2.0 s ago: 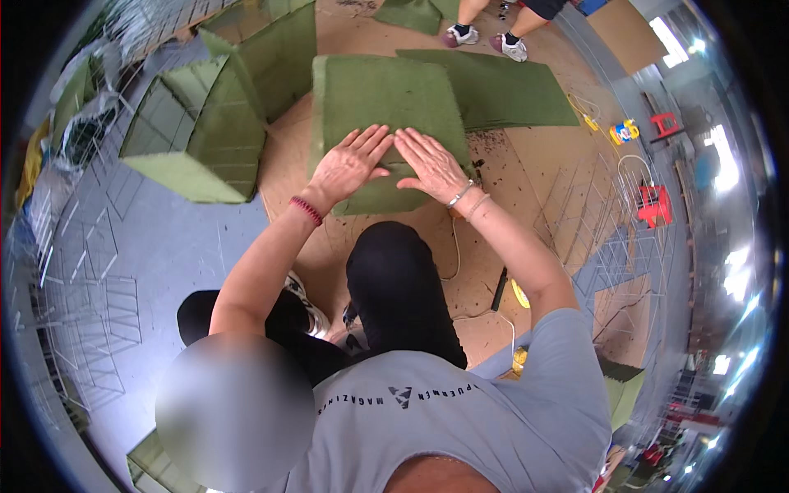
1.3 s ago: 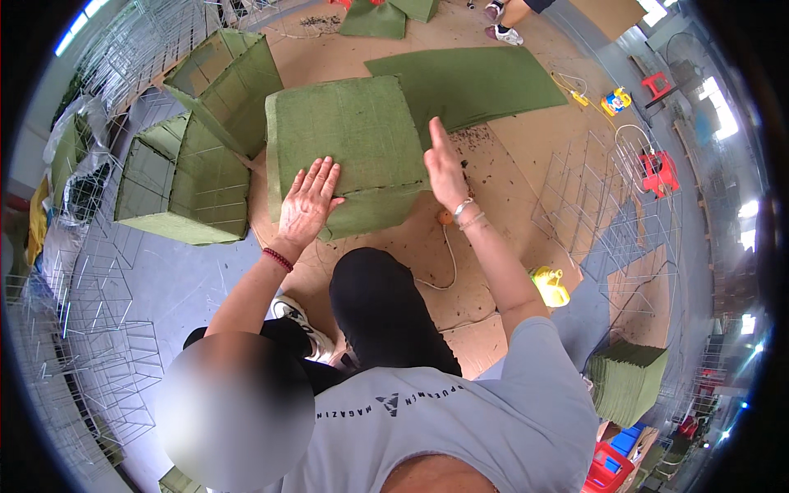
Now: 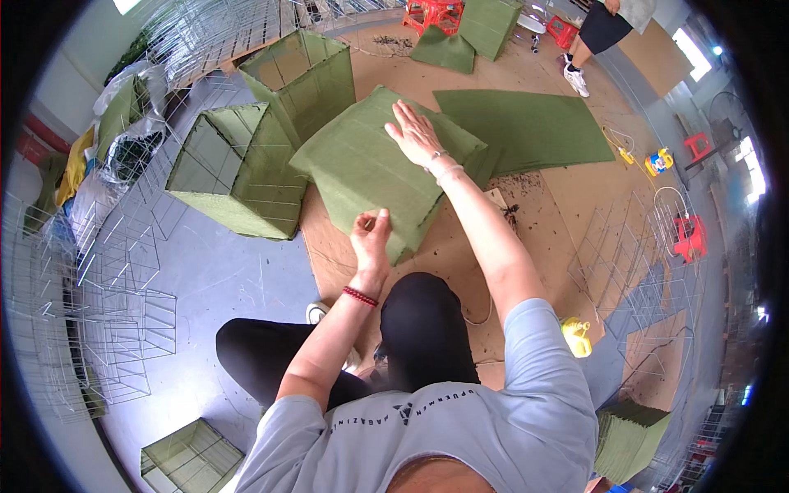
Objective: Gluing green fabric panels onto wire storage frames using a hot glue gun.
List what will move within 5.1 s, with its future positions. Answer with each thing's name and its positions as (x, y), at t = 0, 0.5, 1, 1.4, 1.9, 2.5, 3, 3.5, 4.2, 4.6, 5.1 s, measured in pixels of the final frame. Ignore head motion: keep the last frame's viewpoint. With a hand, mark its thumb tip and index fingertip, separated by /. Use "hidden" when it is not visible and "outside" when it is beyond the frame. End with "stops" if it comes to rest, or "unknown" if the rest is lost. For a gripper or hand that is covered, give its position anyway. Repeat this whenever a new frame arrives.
green fabric-covered wire frame box: (385, 170) (378, 176) (388, 165) (396, 168) (396, 163) (396, 164) (400, 165) (403, 167) (396, 165) (397, 165) (406, 165)
left hand: (384, 213)/(381, 214) (272, 173)/(275, 175) (315, 191)/(323, 189) (327, 197)/(326, 208) (370, 200)/(375, 208) (326, 163)/(331, 177) (328, 143)/(332, 152) (333, 133)/(335, 143) (364, 206)/(383, 222) (383, 205)/(389, 214) (390, 201)/(395, 211)
right hand: (389, 125)/(399, 105) (382, 164)/(397, 130) (464, 169)/(451, 170) (480, 185)/(480, 197) (449, 206)/(438, 208) (436, 206)/(432, 206) (437, 207)/(432, 210) (436, 208)/(430, 213) (421, 206)/(414, 209) (413, 208)/(409, 210) (412, 206)/(406, 210)

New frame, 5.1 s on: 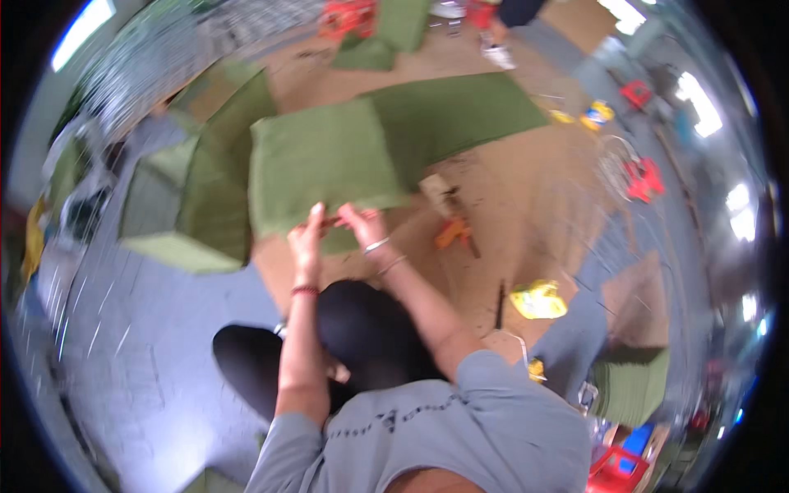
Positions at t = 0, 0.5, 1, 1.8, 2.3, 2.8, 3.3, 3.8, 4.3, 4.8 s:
green fabric-covered wire frame box: (325, 170) (325, 171) (326, 174) (322, 166) (317, 172) (318, 178) (308, 184) (322, 184) (311, 179) (317, 174)
left hand: (317, 209)/(326, 217) (318, 229)/(323, 233) (299, 275)/(306, 275) (322, 209)/(328, 220) (328, 204)/(333, 213) (93, 260)/(93, 261) unknown
right hand: (341, 209)/(337, 214) (344, 206)/(340, 212) (345, 204)/(340, 212) (343, 205)/(341, 214) (345, 204)/(346, 203) (347, 194)/(342, 207) (347, 191)/(344, 203) (356, 191)/(351, 203) (335, 198)/(331, 207) (338, 202)/(338, 207)

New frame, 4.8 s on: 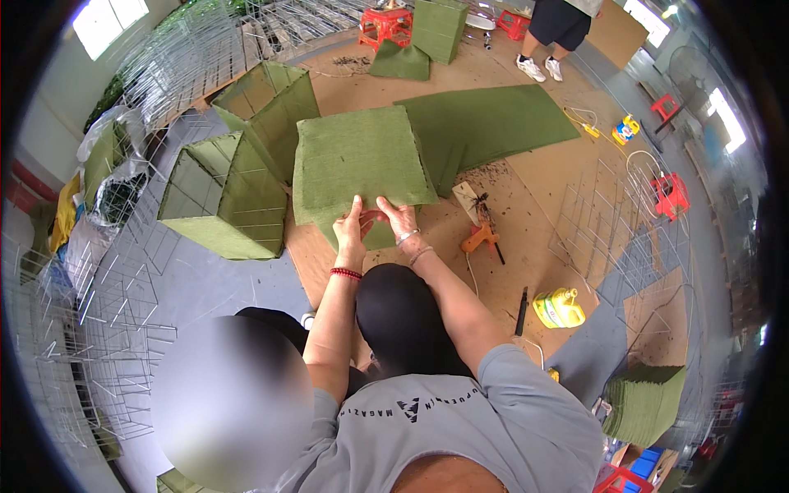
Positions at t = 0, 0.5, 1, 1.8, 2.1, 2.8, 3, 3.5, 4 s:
left hand: (359, 199)/(364, 209) (350, 204)/(356, 215) (329, 207)/(332, 214) (344, 205)/(344, 217) (358, 204)/(358, 214) (373, 201)/(376, 209) (373, 201)/(377, 209) (391, 196)/(394, 203) (383, 206)/(387, 218)
right hand: (378, 198)/(377, 203) (374, 203)/(374, 208) (375, 202)/(373, 205) (403, 198)/(400, 204) (395, 199)/(393, 203) (410, 196)/(410, 198) (412, 196)/(412, 198) (415, 194)/(413, 199) (484, 253)/(483, 257)

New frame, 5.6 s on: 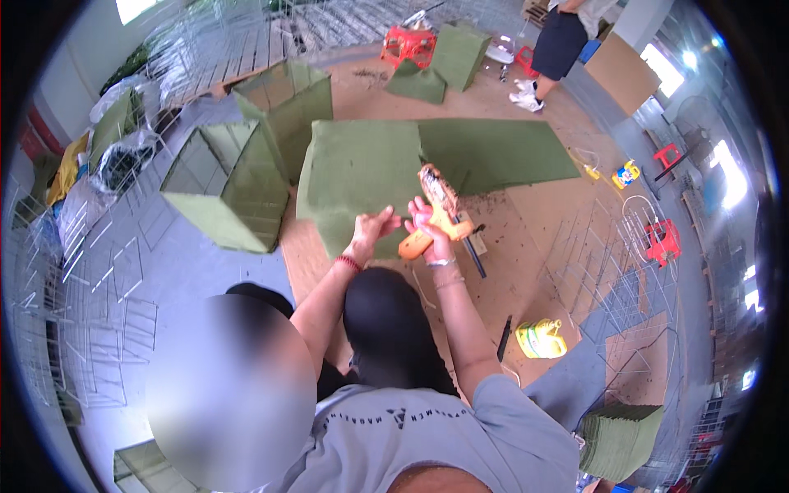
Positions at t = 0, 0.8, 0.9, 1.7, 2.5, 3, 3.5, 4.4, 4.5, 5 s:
green fabric-covered wire frame box: (362, 181) (359, 189) (351, 192) (344, 180) (344, 180) (344, 180) (344, 180) (344, 180) (344, 180) (354, 173)
orange hot glue gun: (441, 213) (438, 228) (429, 229) (465, 225) (493, 247) (469, 241) (458, 231) (460, 237) (435, 226) (415, 238)
left hand: (388, 211)/(394, 220) (326, 220)/(334, 208) (324, 222)/(331, 211) unknown
right hand: (418, 230)/(419, 205) (420, 236)/(421, 217) (419, 240)/(419, 220) (451, 227)/(447, 212) (487, 248)/(477, 235) (471, 237)/(451, 225) (470, 227)/(447, 216) (450, 230)/(430, 224) (444, 228)/(426, 223) (412, 257)/(407, 247)

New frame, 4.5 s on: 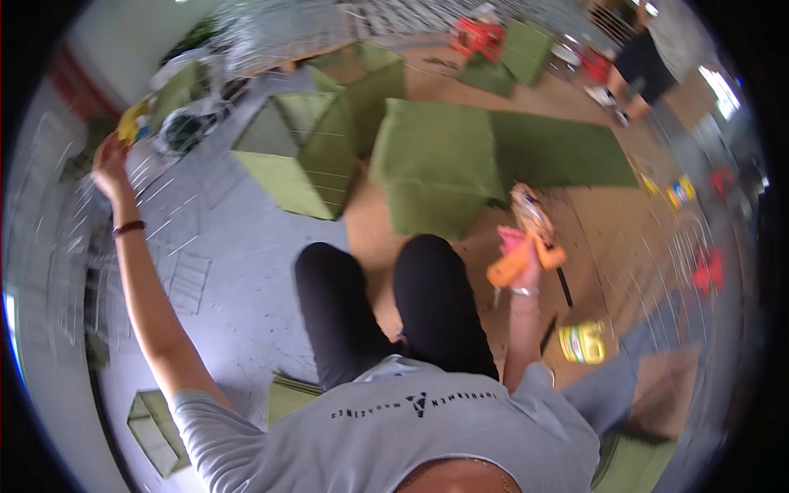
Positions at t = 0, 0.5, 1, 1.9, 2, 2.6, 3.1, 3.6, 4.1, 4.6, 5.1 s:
green fabric-covered wire frame box: (438, 164) (449, 166) (460, 159) stops
orange hot glue gun: (530, 240) (509, 251) (531, 208) (477, 231) (475, 230) (478, 226) (473, 226) (476, 225) (484, 224) (493, 226) (497, 226)
left hand: (129, 141)/(134, 134) (402, 195)/(420, 167) (412, 182)/(429, 165) (428, 184)/(432, 182) (427, 184)/(432, 181) (431, 186)/(430, 182) (429, 183)/(429, 178) stops
right hand: (535, 243)/(517, 233) (500, 268)/(495, 256) (518, 211)/(516, 198) (470, 247)/(466, 241) (468, 245)/(465, 240) (469, 240)/(467, 239) (465, 240)/(463, 239) (466, 238)/(466, 238) (475, 235)/(474, 237) (483, 235)/(480, 240) (488, 235)/(484, 239)

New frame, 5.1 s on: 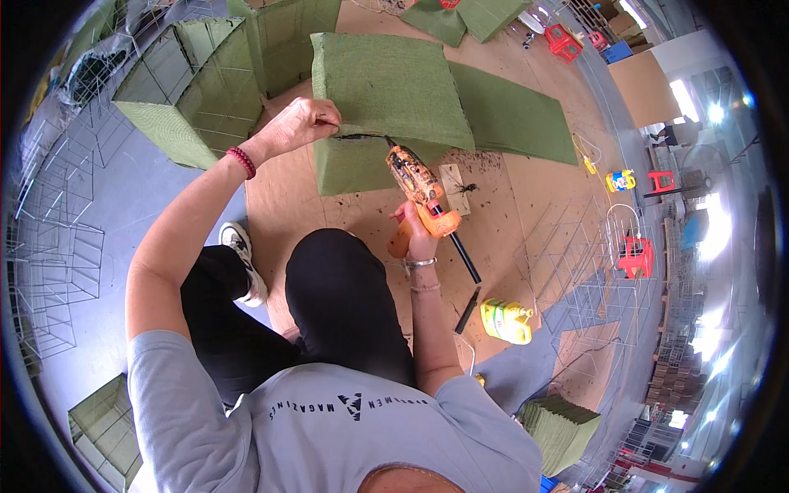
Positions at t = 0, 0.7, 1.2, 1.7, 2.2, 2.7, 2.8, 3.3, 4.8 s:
orange hot glue gun: (422, 192) (431, 194) (443, 193) (445, 191) (455, 190) (466, 194) (469, 192) (480, 190) (483, 190)
left hand: (332, 131)/(334, 126) (331, 130)/(333, 126) (332, 130)/(336, 127) (395, 128)/(394, 128) (397, 120)/(393, 119) (404, 121)/(401, 119) (413, 122)/(409, 118) (428, 118)/(423, 116) (429, 118)/(427, 115)
right hand: (410, 203)/(404, 207) (420, 201)/(414, 205) (432, 198)/(424, 202) (433, 197)/(427, 198) (444, 196)/(438, 198) (457, 197)/(451, 198) (459, 196)/(453, 197) (468, 191)/(466, 192) (472, 190)/(469, 191)

